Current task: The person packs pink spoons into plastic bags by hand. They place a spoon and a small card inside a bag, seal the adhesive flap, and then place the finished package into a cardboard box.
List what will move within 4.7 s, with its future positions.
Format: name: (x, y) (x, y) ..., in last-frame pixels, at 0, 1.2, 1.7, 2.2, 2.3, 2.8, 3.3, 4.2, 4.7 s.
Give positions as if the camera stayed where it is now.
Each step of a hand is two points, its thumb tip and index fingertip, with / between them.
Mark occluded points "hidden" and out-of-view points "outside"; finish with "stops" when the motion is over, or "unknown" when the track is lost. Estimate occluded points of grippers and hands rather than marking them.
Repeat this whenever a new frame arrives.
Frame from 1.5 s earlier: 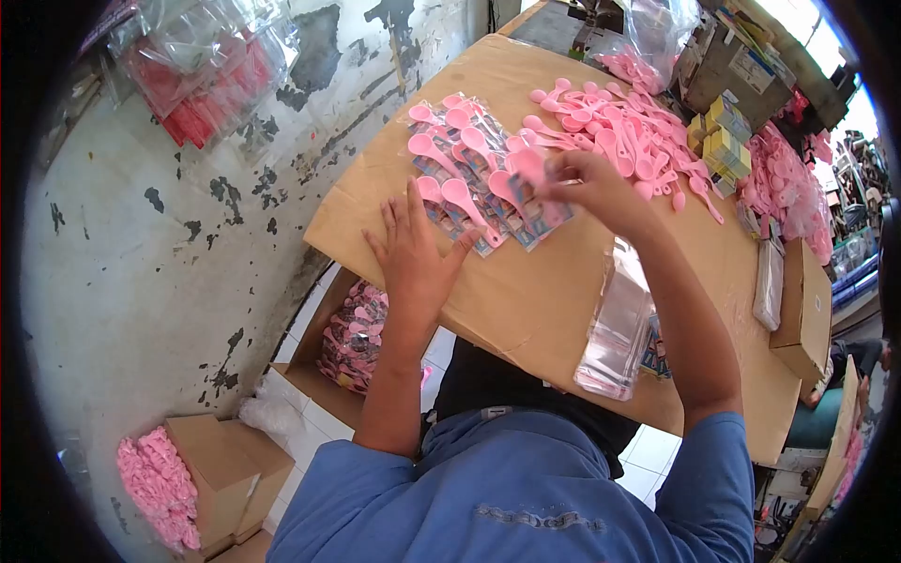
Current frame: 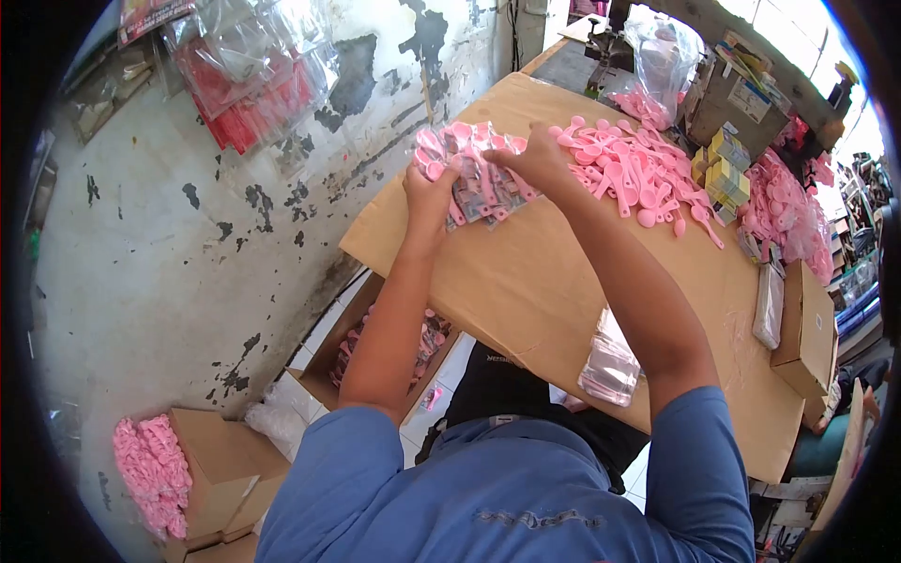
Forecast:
bunch of packaged pink spoons: (472, 169) (421, 223) (423, 235) (395, 260) (380, 269) (316, 328) hidden hidden hidden
pair of packaged pink spoons: hidden hidden hidden (418, 212) (418, 212) (418, 212) (409, 207) (339, 315) (348, 348)
left hand: (457, 163)/(438, 152) (415, 213)/(409, 202) (410, 224)/(408, 210) (377, 253)/(370, 231) (361, 269)/(355, 244) (301, 338)/(306, 320) (353, 383)/(354, 381) (325, 299)/(350, 277) (341, 354)/(350, 347)
right hand: (485, 156)/(533, 128) (426, 217)/(431, 203) (429, 224)/(428, 214) (402, 243)/(401, 233) (385, 256)/(383, 241) (306, 317)/(341, 251) (436, 205)/(450, 164) (368, 348)/(340, 313) (385, 312)/(364, 268)

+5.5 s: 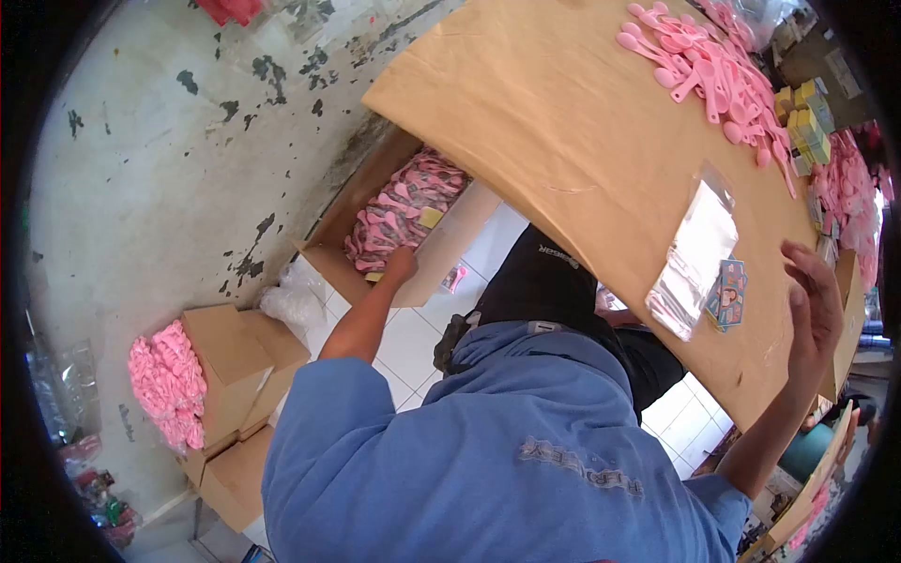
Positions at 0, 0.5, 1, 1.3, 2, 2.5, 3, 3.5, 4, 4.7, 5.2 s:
cardboard box of packaged spoons: (401, 218) (411, 225) (405, 222) (410, 226) (418, 240) stops
blue printed card: hidden hidden hidden hidden (737, 289) (749, 294) (753, 300) (765, 283) (715, 255) (746, 252) (745, 230)
clear plastic bag: hidden hidden hidden hidden (700, 218) (700, 218) (694, 200) (689, 194) (660, 133) (713, 207) (725, 218)
left hand: (409, 259)/(412, 252) (431, 271)/(432, 261) (418, 267)/(412, 247) (448, 264)/(444, 242) (450, 229)/(444, 229) (692, 219)/(664, 221) (703, 212)/(685, 211) (698, 205)/(685, 204) (679, 152)/(676, 144) (741, 214)/(737, 193) (750, 251)/(751, 231)
right hand: (796, 288)/(794, 258) (799, 336)/(795, 322) (787, 340)/(784, 327) (781, 330)/(779, 317) (741, 304)/(753, 314) (762, 311)/(751, 317) (766, 320)/(756, 320) (773, 299)/(764, 296) (729, 272)/(731, 266) (756, 278)/(751, 269) (759, 273)/(759, 269)

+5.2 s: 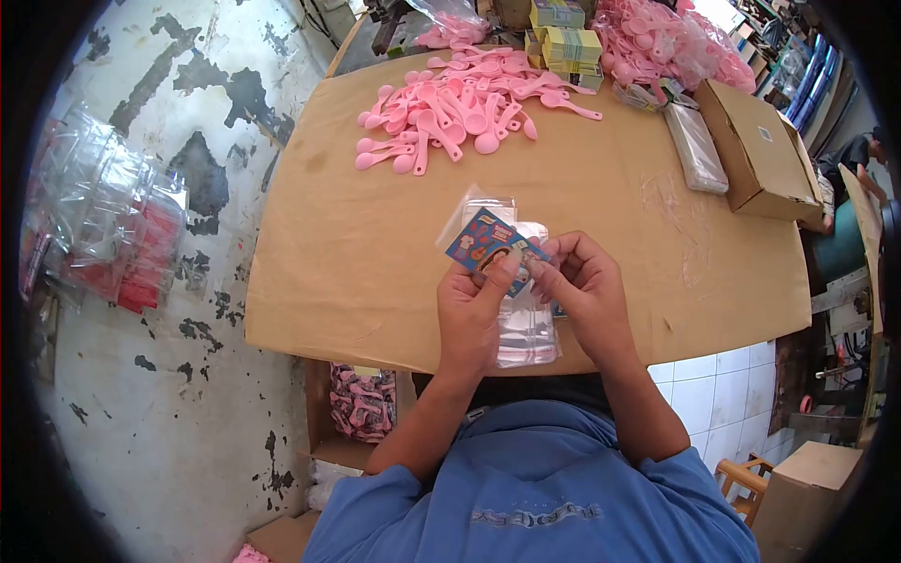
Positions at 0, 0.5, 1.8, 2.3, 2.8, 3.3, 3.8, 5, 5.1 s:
pile of loose pink spoons: (458, 106) (458, 106) (440, 109) (445, 123) (457, 131) (469, 133) (454, 143) (471, 135) (471, 135)
blue printed card: (491, 249) (488, 278) (400, 302) (383, 297) (381, 295) (380, 293) (383, 293) (390, 288) (387, 270)
clear plastic bag: (489, 245) (495, 282) (406, 302) (400, 306) (397, 306) (397, 306) (398, 305) (397, 290) (396, 272)
left hand: (508, 261)/(507, 238) (466, 250)/(429, 191) (375, 272)/(388, 249) (363, 272)/(380, 249) (365, 274)/(382, 255) (366, 272)/(386, 252) (365, 274)/(383, 253) (356, 260)/(374, 240) (347, 246)/(366, 224)
right hand: (539, 266)/(545, 257) (511, 287)/(513, 282) (475, 67)/(481, 44) (473, 103)/(482, 89) (448, 70)/(455, 51) (446, 74)/(457, 70) (410, 106)/(406, 98) (574, 153)/(585, 151) (590, 149)/(600, 145)

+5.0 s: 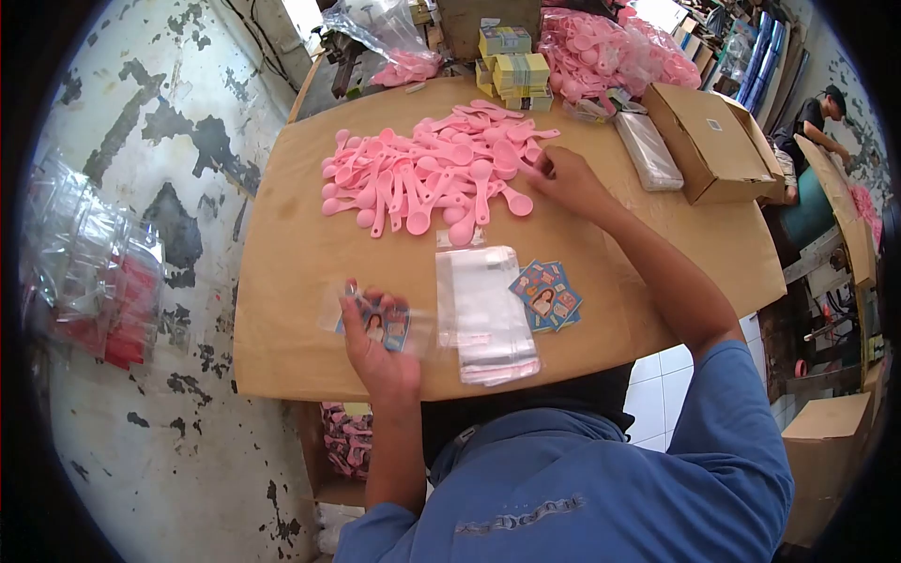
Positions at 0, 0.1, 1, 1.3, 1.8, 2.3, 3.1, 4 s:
blue printed card: (374, 324) (370, 306) (458, 299) (454, 294) (501, 322) (518, 332) (535, 346) (531, 317)
clear plastic bag: (380, 325) (378, 309) (469, 302) (465, 305) (534, 345) (516, 312) (539, 333) (531, 314)
pink plastic spoon: (524, 165) (538, 158) (447, 287) (443, 284) (500, 301) hidden hidden hidden
left hand: (339, 301)/(353, 280) (330, 288)/(345, 266) (427, 276)/(448, 241) (434, 264)/(449, 240) (476, 276)/(502, 256) (522, 312)/(515, 272) (545, 334)/(529, 276) (507, 304)/(508, 283)
right hand: (532, 175)/(542, 171) (546, 169)/(555, 164) (505, 318)/(520, 305) (535, 350)/(523, 333) (536, 322)/(517, 313) (550, 296)/(559, 253) (584, 250)/(591, 237) (561, 287)/(551, 279)

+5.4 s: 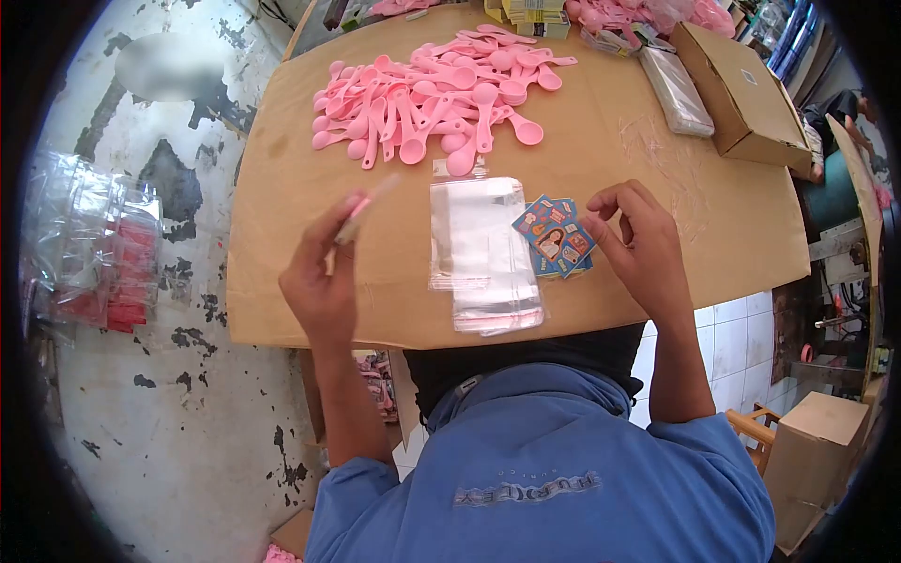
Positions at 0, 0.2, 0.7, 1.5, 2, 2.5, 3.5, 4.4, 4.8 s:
clear plastic bag: (363, 211) (345, 215) (338, 218) stops
pink plastic spoon: (362, 208) (347, 215) (332, 218) stops
blue printed card: (546, 229) (550, 227) (570, 210) (487, 259) (522, 225) (502, 248) (468, 248) (394, 258) (371, 254)
clear plastic bag: (465, 225) (465, 225) (477, 229) (435, 232) (406, 206) (450, 220) (469, 251) (398, 263) (375, 259)
left hand: (350, 237)/(348, 202) (339, 233)/(338, 208) (462, 232)/(444, 234) (418, 242)/(423, 237) (400, 218)/(398, 196) (449, 226)/(450, 197) (448, 218)/(409, 156) (363, 234)/(380, 196) (335, 235)/(353, 203)
right hand: (583, 225)/(599, 209) (569, 242)/(595, 224) (590, 216)/(599, 219) (506, 252)/(516, 254) (547, 229)/(541, 227) (526, 255)/(525, 247) (507, 259)/(513, 252) (537, 78)/(520, 69) (545, 90)/(548, 79)

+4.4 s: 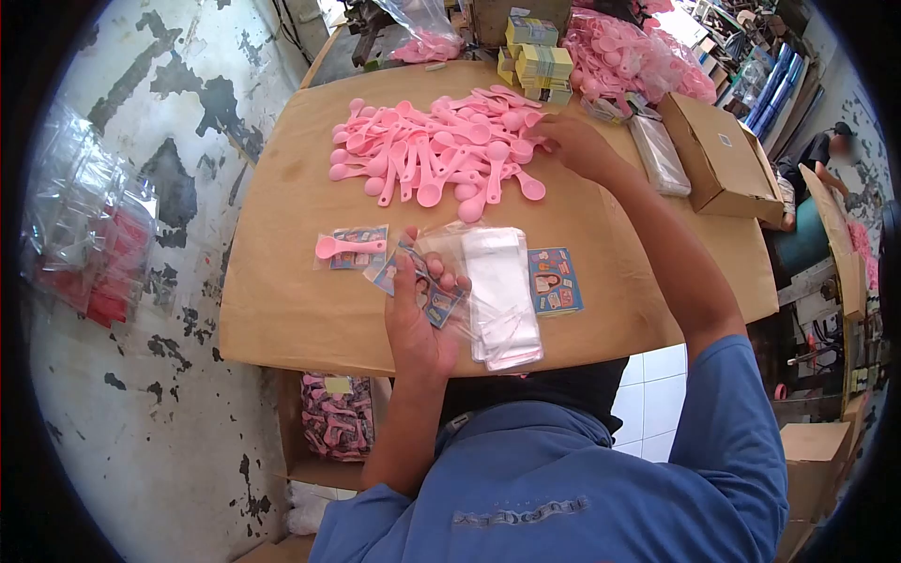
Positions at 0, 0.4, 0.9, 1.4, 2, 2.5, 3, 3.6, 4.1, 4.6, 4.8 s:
blue printed card: (421, 286) (395, 281) (382, 260) (456, 265) (454, 267) (519, 278) (518, 307) (528, 319) (519, 303) (529, 303) (539, 311)
clear plastic bag: (427, 290) (401, 285) (394, 261) (471, 274) (461, 274) (544, 267) (520, 286) (535, 303) (519, 295) (529, 297) (539, 307)
pink plastic spoon: (532, 138) (534, 152) (506, 291) (468, 264) (451, 255) (553, 255) (522, 271) (543, 292) (521, 269) (529, 268) (538, 275)
left hand: (398, 260)/(411, 230) (367, 259)/(381, 233) (345, 245)/(358, 213) (423, 239)/(444, 210) (430, 232)/(452, 212) (467, 245)/(486, 223) (523, 273)/(515, 233) (538, 301)/(531, 238) (518, 275)/(517, 252) (504, 275)/(509, 254) (501, 283)/(506, 275)
right hand: (544, 141)/(531, 132) (551, 152)/(555, 143) (531, 308)/(519, 298) (513, 300)/(520, 286) (557, 307)/(551, 287) (547, 283)/(541, 250) (564, 256)/(581, 222) (567, 241)/(573, 227) (619, 245)/(615, 230) (555, 264)/(547, 254) (567, 278)/(558, 272)

